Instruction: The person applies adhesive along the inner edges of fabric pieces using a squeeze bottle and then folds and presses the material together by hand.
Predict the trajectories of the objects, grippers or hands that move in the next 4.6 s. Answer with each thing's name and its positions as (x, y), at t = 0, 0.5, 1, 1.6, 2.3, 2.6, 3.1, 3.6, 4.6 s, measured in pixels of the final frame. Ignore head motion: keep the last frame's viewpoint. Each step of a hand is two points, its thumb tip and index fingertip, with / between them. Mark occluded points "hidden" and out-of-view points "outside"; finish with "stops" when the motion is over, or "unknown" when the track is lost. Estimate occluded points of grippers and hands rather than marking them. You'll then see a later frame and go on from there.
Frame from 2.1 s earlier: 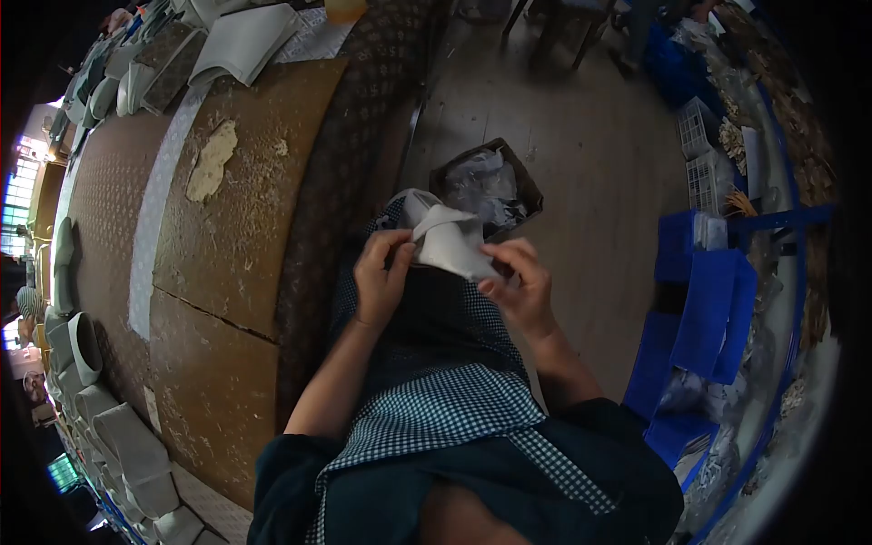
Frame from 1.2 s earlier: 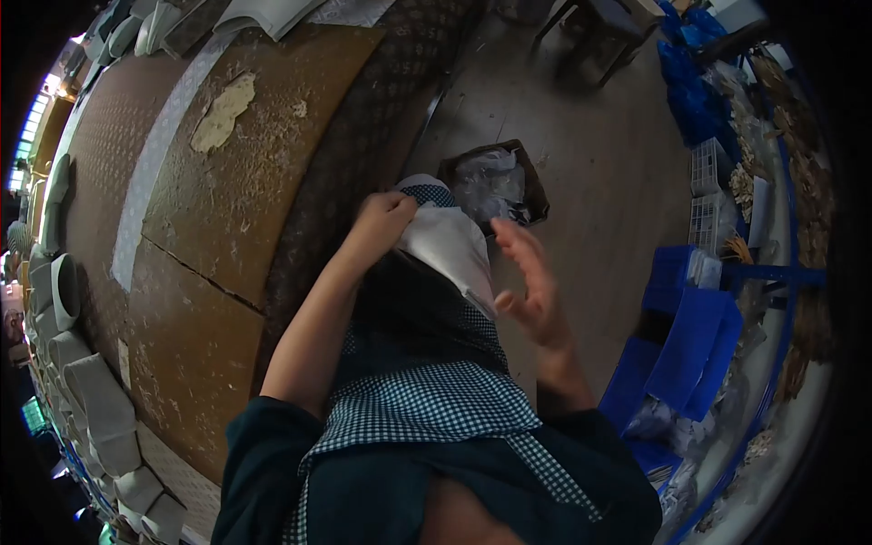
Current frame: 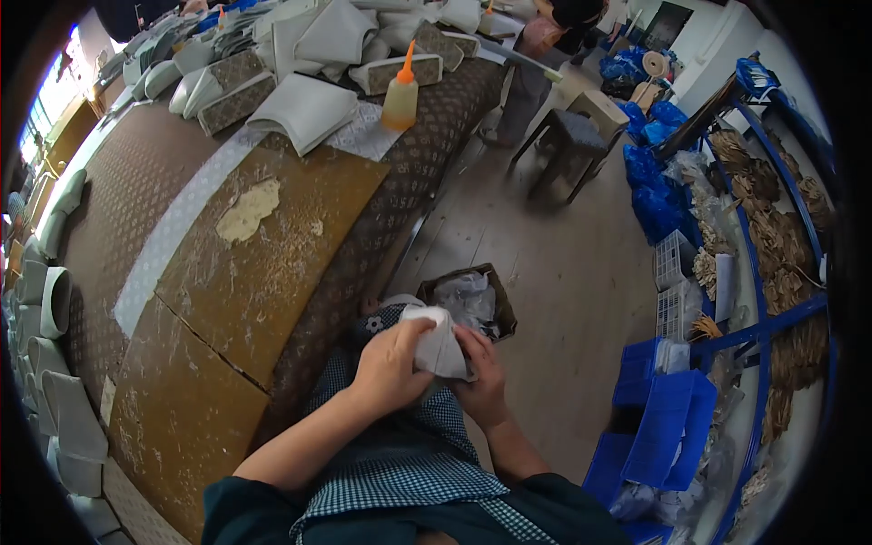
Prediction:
white leather bag shell: (436, 343) (440, 392) (438, 414) (438, 371) (415, 355) (423, 350) (435, 344) (445, 355) (442, 359)
left hand: (424, 368)/(428, 321) (415, 400)/(430, 369) (432, 395)/(423, 356) (406, 344)/(421, 316) (390, 345)/(392, 339) (394, 358)/(383, 320) (408, 376)/(415, 329) (434, 387)/(448, 344) (447, 397)/(463, 357)
right hand: (448, 370)/(458, 329) (460, 390)/(454, 365) (465, 371)/(449, 379) (482, 380)/(473, 369) (442, 386)/(453, 367) (413, 367)/(424, 369) (395, 371)/(394, 347) (402, 379)/(403, 346) (413, 355)/(415, 333)

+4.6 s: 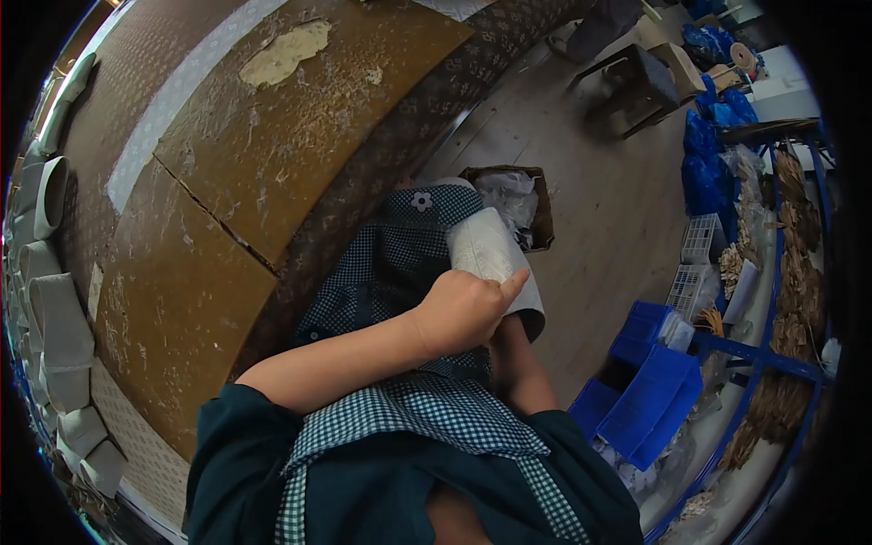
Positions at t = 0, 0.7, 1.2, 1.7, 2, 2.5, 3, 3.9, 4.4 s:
white leather bag shell: (493, 262) (497, 271) (533, 321) (324, 153) (273, 171) (254, 175) (260, 172) (183, 153) (121, 89)
left hand: (492, 310)/(522, 267) (511, 339)/(546, 307) (505, 374)/(526, 204) (208, 95)/(285, 86) (171, 132)/(183, 116) (250, 244)/(220, 214) (247, 252)/(231, 238) (85, 137)/(89, 144) (170, 42)/(180, 15)
right hand: (459, 250)/(462, 223) (491, 286)/(483, 252) (496, 276)/(473, 237) (513, 233)/(533, 138) (325, 203)/(322, 182) (275, 242)/(260, 217) (281, 239)/(272, 221) (351, 196)/(360, 143) (421, 214)/(424, 190)

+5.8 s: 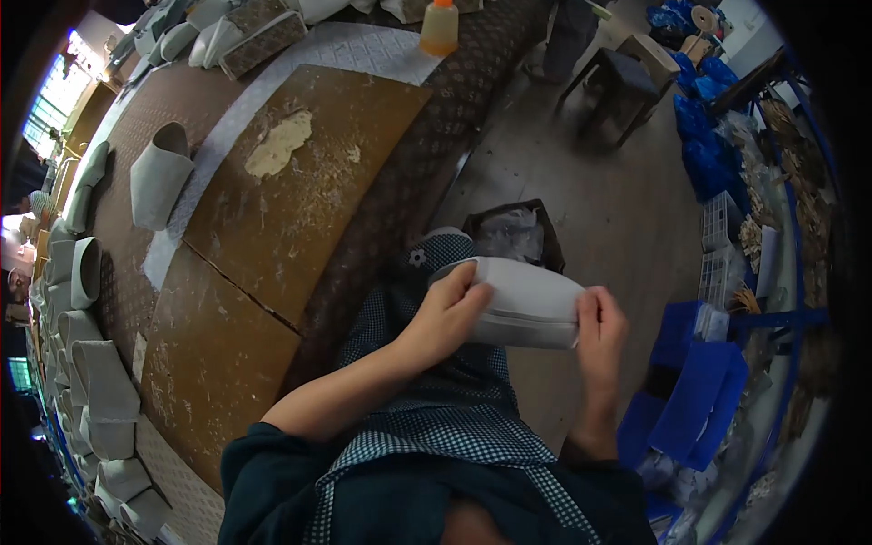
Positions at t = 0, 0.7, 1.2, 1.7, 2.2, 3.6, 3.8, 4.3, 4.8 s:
white leather bag shell: (520, 304) (470, 298) (462, 269) (462, 281) (454, 281) (455, 276) (447, 279) (523, 302) (516, 345)
left hand: (491, 283)/(494, 281) (464, 309)/(471, 292) (440, 276)/(441, 273) (450, 306)/(453, 300) (431, 262)/(425, 255) (475, 291)/(475, 279) (477, 298)/(473, 291) (497, 327)/(507, 270) (504, 364)/(514, 269)
right hand: (584, 293)/(578, 299) (444, 319)/(449, 307) (460, 256)/(448, 262) (458, 248)/(454, 260) (441, 299)/(434, 277) (430, 308)/(428, 291) (426, 306)/(424, 287) (509, 287)/(502, 268) (528, 331)/(523, 312)

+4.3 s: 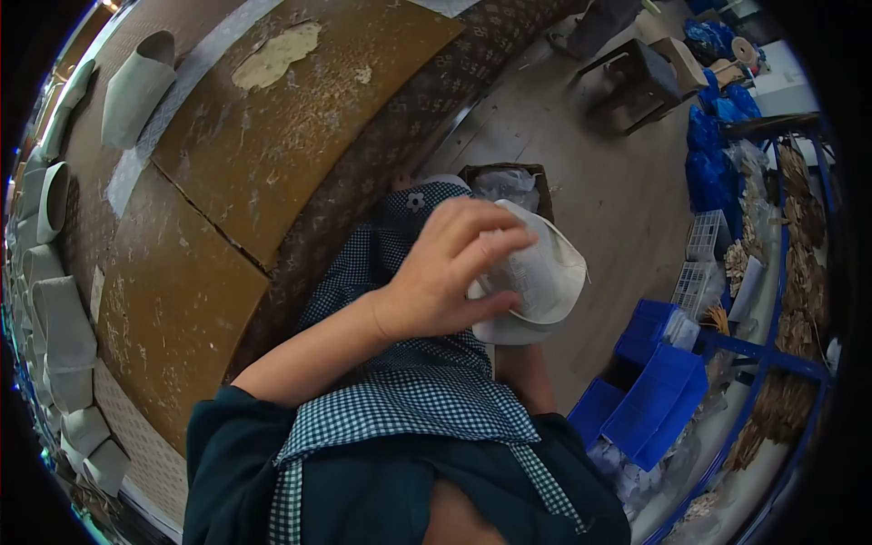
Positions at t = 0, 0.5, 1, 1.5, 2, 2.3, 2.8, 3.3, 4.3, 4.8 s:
white leather bag shell: (531, 275) (517, 321) (489, 328) (491, 333) (484, 329) (472, 317) (473, 318) (482, 340) (491, 242) (472, 226)
left hand: (504, 300)/(536, 240) (509, 345)/(540, 240) (492, 232)/(502, 257) (496, 243)/(491, 267) (484, 235)/(485, 260) (467, 225)/(471, 246) (462, 223)/(467, 244) (493, 248)/(489, 269) (499, 190)/(473, 157) (489, 160)/(506, 165)
right hand: (512, 253)/(507, 231) (522, 303)/(518, 282) (498, 288)/(494, 266) (501, 307)/(496, 286) (489, 295)/(484, 274) (485, 299)/(480, 278) (488, 297)/(482, 275) (499, 309)/(493, 287) (528, 274)/(517, 256) (481, 268)/(496, 256)

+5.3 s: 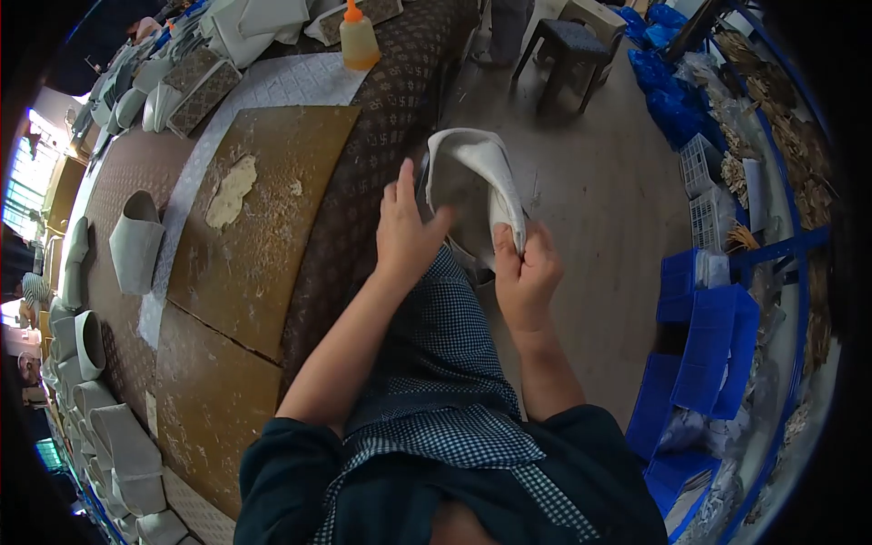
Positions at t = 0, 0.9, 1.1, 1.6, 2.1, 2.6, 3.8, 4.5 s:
white leather bag shell: (474, 193) (462, 254) (440, 294) (441, 299) (438, 306) (460, 262) (456, 285) (442, 355)
left hand: (445, 206)/(410, 167) (409, 270)/(395, 236) (412, 282)/(408, 269) (407, 277)/(412, 277) (399, 270)/(406, 281) (437, 283)/(421, 242) (433, 297)/(443, 267) (441, 318)/(427, 295)
right hand: (499, 228)/(510, 221) (484, 293)/(494, 259) (433, 332)/(438, 295) (474, 290)/(467, 287) (495, 300)/(487, 278) (480, 304)/(495, 278) (470, 314)/(487, 267) (464, 317)/(458, 328)

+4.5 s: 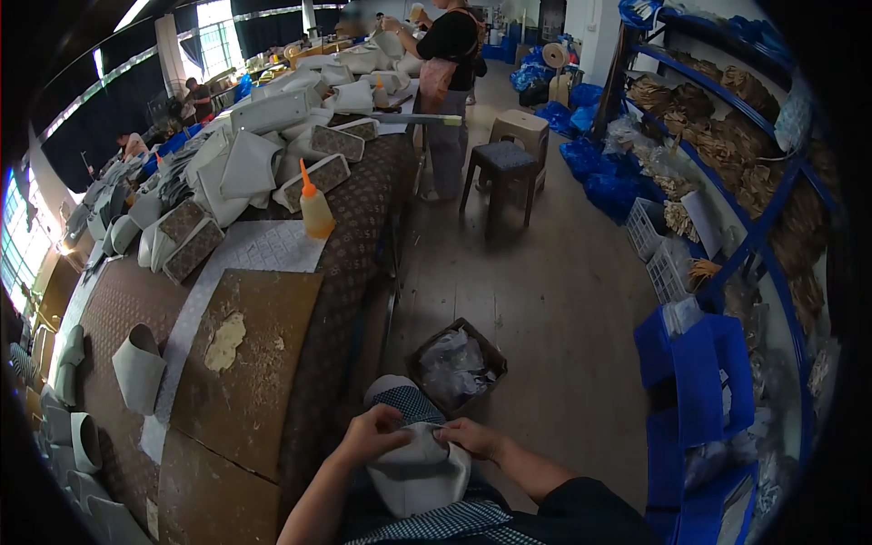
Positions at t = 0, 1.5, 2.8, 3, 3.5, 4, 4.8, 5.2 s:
white leather bag shell: (418, 469) (406, 423) (421, 418) (425, 422) (425, 417) (427, 417) (424, 418) (434, 407)
left hand: (410, 438)/(397, 422) (388, 424)/(388, 422) (407, 438)/(415, 417) (419, 443)/(428, 424) (419, 439)/(431, 421) (420, 435)/(428, 417) (450, 448)/(457, 430) (398, 428)/(368, 361)
right hand: (432, 436)/(429, 445) (427, 454)/(435, 425) (391, 442)/(397, 423) (392, 439)/(398, 419) (384, 432)/(391, 410) (377, 438)/(383, 416) (390, 401)/(394, 380) (418, 381)/(402, 359)

